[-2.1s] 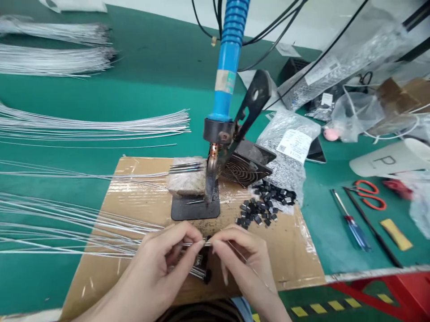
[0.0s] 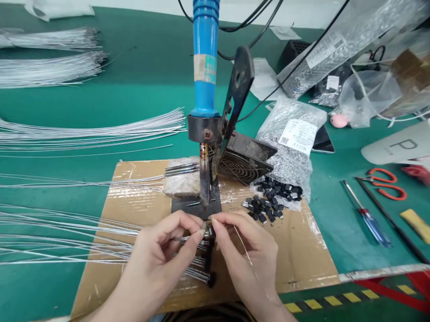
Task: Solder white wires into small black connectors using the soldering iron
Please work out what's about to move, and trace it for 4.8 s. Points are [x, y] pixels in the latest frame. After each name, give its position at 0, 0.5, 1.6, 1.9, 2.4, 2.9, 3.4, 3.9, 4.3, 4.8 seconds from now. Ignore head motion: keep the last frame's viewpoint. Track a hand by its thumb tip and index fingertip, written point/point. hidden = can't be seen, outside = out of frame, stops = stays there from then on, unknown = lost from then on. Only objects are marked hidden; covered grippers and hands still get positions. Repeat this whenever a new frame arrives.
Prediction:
thin silver solder wire: [245, 249] [242, 252] [251, 258] [246, 258] [246, 252] stops
small bunch of white wires: [104, 224] [106, 222] [100, 218] [97, 216] [98, 214] [93, 215] [89, 215] [86, 215] [84, 215] [82, 216]
small black connector: [210, 224] [208, 224] [211, 216] [209, 215] stops
left hand: [204, 230]/[205, 241] [205, 232]/[205, 243] [202, 222]/[200, 232] [201, 215]/[201, 227] [201, 209]/[201, 219] stops
right hand: [218, 224]/[211, 223] [219, 226]/[211, 224] [234, 229]/[236, 245] [223, 230]/[231, 246] [221, 227]/[231, 241] stops

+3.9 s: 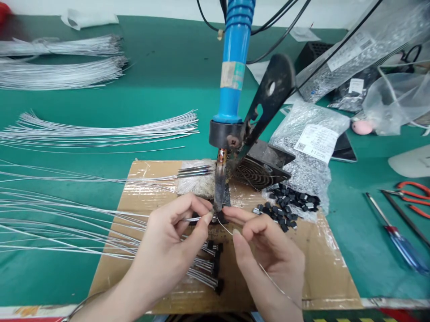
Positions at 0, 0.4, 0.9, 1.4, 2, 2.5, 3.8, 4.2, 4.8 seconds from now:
thin silver solder wire: [257, 261] [257, 262] [257, 262] [255, 262] [255, 261] [253, 260] [246, 268] stops
small bunch of white wires: [107, 211] [106, 211] [104, 212] [101, 212] [99, 212] [97, 213] stops
right hand: [235, 232]/[242, 248] [236, 231]/[241, 250] [235, 230]/[240, 248] [234, 232]/[239, 247] [234, 232]/[239, 247] [232, 234]/[238, 248] [230, 239]/[232, 249] stops

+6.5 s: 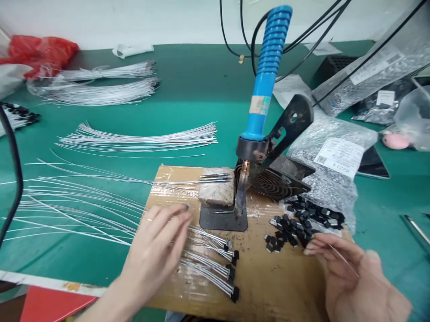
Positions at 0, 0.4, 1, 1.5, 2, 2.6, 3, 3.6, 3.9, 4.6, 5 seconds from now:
thin silver solder wire: [343, 259] [331, 254] [314, 271] [261, 289] [258, 279] [339, 273] [328, 283] [321, 297] [324, 295] [291, 282] [285, 281]
small bunch of white wires: [128, 179] [125, 180] [106, 195] [122, 209] [115, 210] [150, 227] [153, 226] [157, 225] [160, 223] [163, 220] [166, 218]
small black connector: hidden hidden hidden hidden hidden [272, 242] [272, 242] [272, 237] [272, 236] [246, 244] [240, 244]
left hand: [184, 222]/[193, 215] [169, 193]/[179, 189] [159, 226]/[174, 221] [183, 269]/[202, 257] unknown
right hand: [366, 253]/[327, 243] [344, 244]/[313, 240] [314, 248]/[285, 249] [214, 252]/[219, 266] [219, 250]/[224, 271] [353, 254]/[315, 245] [314, 255]/[284, 247] [277, 247]/[277, 245] [278, 246]/[274, 244] [251, 242]/[245, 243] [246, 241]/[240, 241]

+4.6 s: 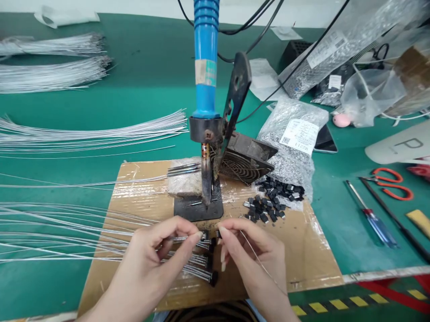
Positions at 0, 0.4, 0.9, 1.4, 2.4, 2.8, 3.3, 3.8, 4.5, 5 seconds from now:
thin silver solder wire: [258, 259] [253, 259] [249, 262] [249, 262] [239, 230] [246, 251] [243, 251] stops
small bunch of white wires: [101, 230] [102, 228] [102, 229] [100, 230] [98, 228] [99, 221] [99, 217] [99, 215] [95, 215] [93, 215]
small black connector: [216, 233] [210, 234] [207, 233] [207, 233] [208, 225] [208, 216] [208, 211] stops
left hand: [198, 234]/[199, 248] [200, 233]/[201, 246] [206, 233]/[208, 247] [207, 232]/[206, 248] [205, 223]/[200, 235] [204, 215]/[200, 227] [203, 211]/[202, 220] stops
right hand: [222, 230]/[217, 232] [216, 230]/[211, 231] [212, 232]/[208, 233] [211, 234]/[208, 234] [237, 228]/[224, 205] [235, 228]/[235, 246] [223, 229]/[231, 245] stops

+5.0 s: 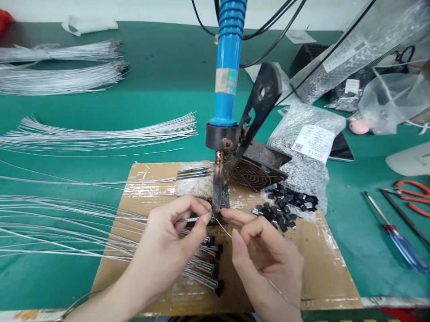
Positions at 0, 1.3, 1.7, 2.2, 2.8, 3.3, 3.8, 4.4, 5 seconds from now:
thin silver solder wire: [253, 261] [253, 264] [252, 264] [253, 264] [253, 266] [252, 267] [251, 265] [249, 270] [248, 269]
small bunch of white wires: [107, 216] [104, 214] [103, 214] [102, 214] [100, 214] stops

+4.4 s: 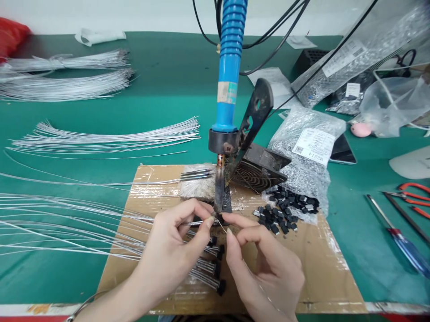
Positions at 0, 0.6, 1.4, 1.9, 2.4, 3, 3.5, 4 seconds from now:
thin silver solder wire: [250, 268] [249, 268] [249, 267] [249, 269] [282, 244] [281, 241] [279, 239] [276, 240]
small bunch of white wires: [107, 212] [108, 212] [107, 212] [106, 212] [99, 209] [99, 209] hidden hidden
small black connector: [219, 219] [219, 219] [219, 219] [219, 221] [212, 242] stops
left hand: [212, 219]/[215, 228] [214, 220]/[215, 229] [212, 221]/[214, 229] [212, 221]/[214, 229] [187, 237]/[198, 229] [147, 190]/[160, 186] [139, 190]/[148, 186] [155, 186]/[165, 184]
right hand: [231, 238]/[234, 251] [231, 238]/[233, 251] [231, 236]/[232, 249] [230, 237]/[232, 250] [266, 229]/[271, 242] [270, 230]/[274, 236] stops

